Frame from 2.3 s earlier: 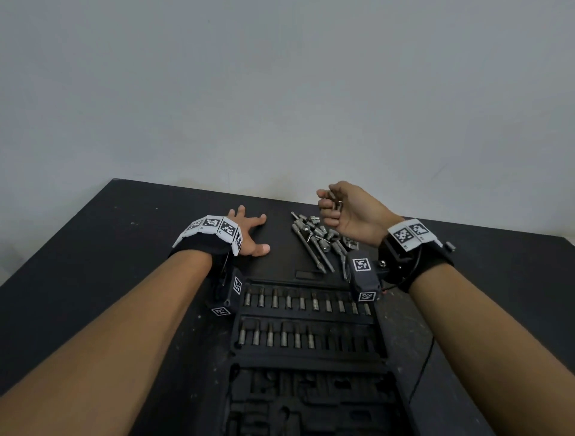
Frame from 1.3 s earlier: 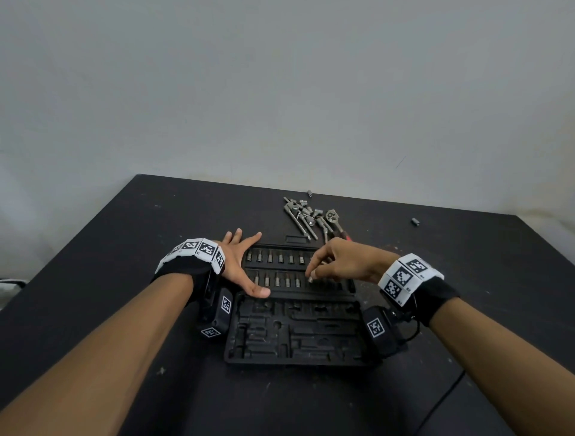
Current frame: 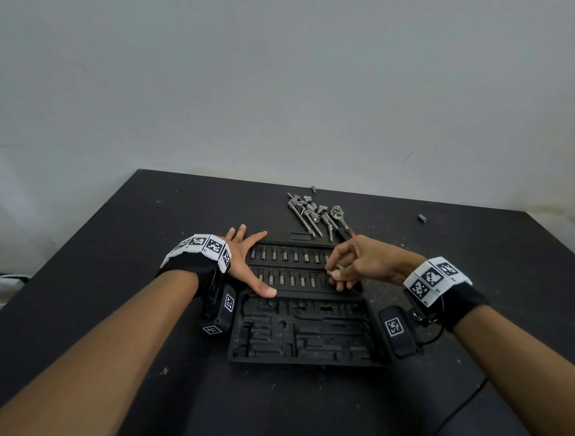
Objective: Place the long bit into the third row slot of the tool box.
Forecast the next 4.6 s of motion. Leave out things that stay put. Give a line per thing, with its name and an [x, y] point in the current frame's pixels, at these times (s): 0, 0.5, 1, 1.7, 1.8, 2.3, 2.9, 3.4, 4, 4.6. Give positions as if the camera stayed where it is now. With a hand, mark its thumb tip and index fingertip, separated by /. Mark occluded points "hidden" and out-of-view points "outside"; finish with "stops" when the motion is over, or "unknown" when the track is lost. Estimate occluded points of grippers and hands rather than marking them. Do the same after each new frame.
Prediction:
silver long bit: [331, 271] [325, 281] [322, 282] [317, 279] stops
left hand: [267, 294]/[265, 233] [268, 294]/[265, 233] [268, 295]/[265, 233] [267, 296]/[265, 234] [268, 296]/[265, 233] [268, 295]/[265, 233] [269, 295]/[265, 234] [260, 287]/[257, 225] [257, 246]/[248, 211] [256, 211]/[256, 204]
right hand: [334, 275]/[331, 272] [330, 275]/[324, 269] [318, 280]/[324, 267] [333, 282]/[333, 279] [334, 283]/[333, 277] [323, 278]/[331, 278] [344, 264]/[357, 251] [345, 270]/[348, 257] [346, 222]/[353, 229] [326, 198]/[309, 189]

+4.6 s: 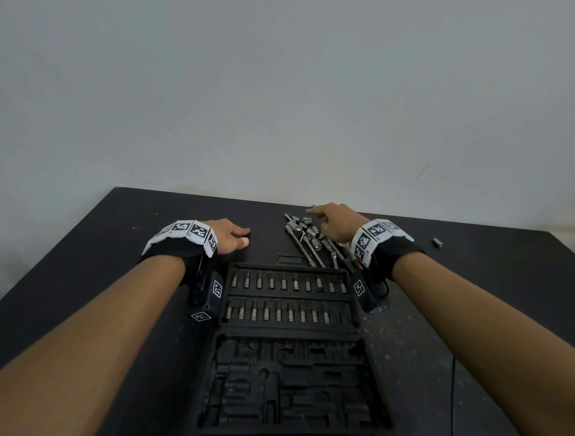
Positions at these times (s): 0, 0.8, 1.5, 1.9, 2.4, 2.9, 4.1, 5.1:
small silver socket: hidden hidden hidden hidden hidden [326, 230] [333, 215] [332, 219]
left hand: [248, 239]/[248, 229] [257, 241]/[256, 213] [257, 240]/[256, 213] [257, 241]/[256, 213] [257, 241]/[256, 213] [256, 240]/[256, 213] [257, 242]/[255, 216] [253, 328]/[252, 252]
right hand: [329, 223]/[309, 211] [300, 218]/[297, 216] [321, 206]/[318, 212] [301, 224]/[308, 226] [338, 190]/[331, 194] [329, 229]/[331, 228] [352, 225]/[337, 218] [342, 309]/[337, 313]

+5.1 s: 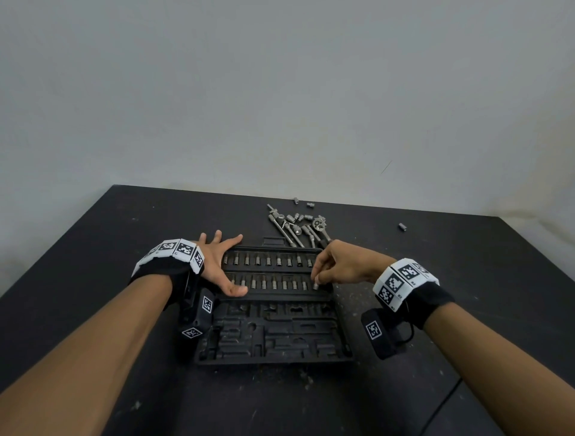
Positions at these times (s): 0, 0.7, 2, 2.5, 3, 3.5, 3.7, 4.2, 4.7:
silver long bit: hidden [331, 256] [328, 285] stops
right hand: [318, 278]/[314, 281] [335, 258]/[322, 250] [328, 281]/[326, 275] [329, 281]/[325, 276] [320, 289]/[326, 275] [331, 283]/[336, 282] [326, 285]/[332, 281] [321, 283]/[333, 284] [324, 287]/[333, 287]

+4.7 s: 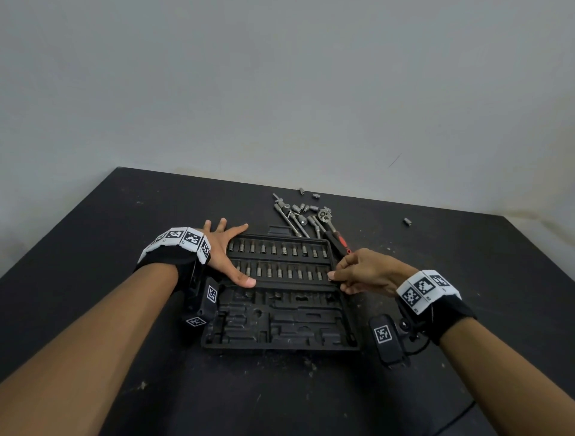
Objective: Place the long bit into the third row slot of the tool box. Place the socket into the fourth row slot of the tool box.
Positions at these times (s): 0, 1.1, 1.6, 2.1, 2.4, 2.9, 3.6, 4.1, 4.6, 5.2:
small silver socket: hidden hidden hidden hidden hidden hidden hidden hidden [350, 243] [343, 287]
left hand: [248, 286]/[246, 226] [263, 283]/[259, 218] [267, 245]/[257, 212] [255, 211]/[249, 208] [255, 213]/[249, 208] [257, 217]/[251, 210] [258, 217]/[252, 210] [260, 220]/[253, 210] [268, 251]/[242, 218] [259, 303]/[257, 232]
right hand: [328, 277]/[338, 277] [322, 201]/[317, 197] [316, 206]/[315, 206] [311, 194]/[315, 202] [303, 209]/[310, 208] [327, 176]/[321, 177] [299, 206]/[306, 208] [320, 186]/[320, 188] [348, 247]/[333, 246] [334, 277]/[344, 288]

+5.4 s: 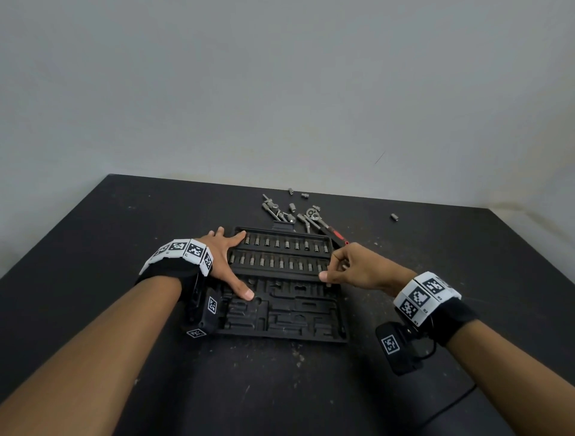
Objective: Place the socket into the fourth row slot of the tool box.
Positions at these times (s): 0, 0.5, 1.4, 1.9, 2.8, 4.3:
small silver socket: hidden hidden [340, 256] [334, 257] [320, 277] [320, 277]
small silver socket: hidden hidden hidden hidden [331, 257] [314, 277]
right hand: [317, 275]/[332, 281] [315, 279]/[340, 282] [339, 257]/[326, 251] [325, 264]/[328, 260] [328, 260]/[324, 259] [319, 273]/[330, 262]

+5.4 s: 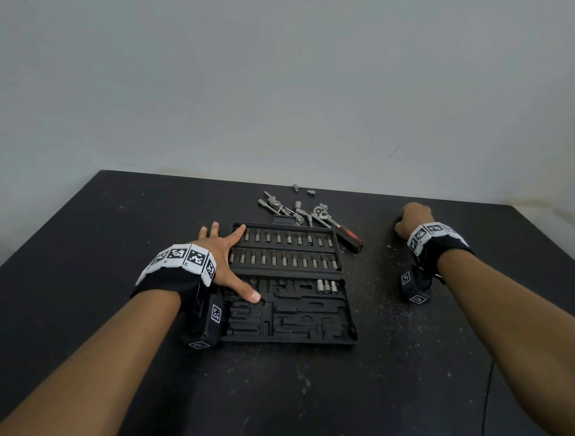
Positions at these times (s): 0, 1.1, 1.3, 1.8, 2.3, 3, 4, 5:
black plastic tool box: [285, 280] [285, 280] [285, 280] [285, 280] [285, 280] [285, 280] [222, 279] [234, 246]
small silver socket: [320, 285] [318, 284] [312, 284] [304, 284] [299, 284] stops
small silver socket: [399, 218] hidden hidden hidden [314, 286] [306, 284] [244, 280] [244, 280]
left hand: [255, 299]/[245, 224] [256, 298]/[242, 223] [255, 298]/[242, 224] [256, 298]/[243, 224] [256, 299]/[243, 224] [257, 298]/[243, 225] [189, 303]/[175, 227] [213, 263]/[181, 207]
right hand: [403, 224]/[406, 224] [333, 268]/[321, 281] [329, 272]/[311, 277] [320, 274]/[312, 285] [311, 279]/[313, 277] [305, 282]/[314, 276] [285, 259]/[278, 250] [295, 204]/[301, 203]

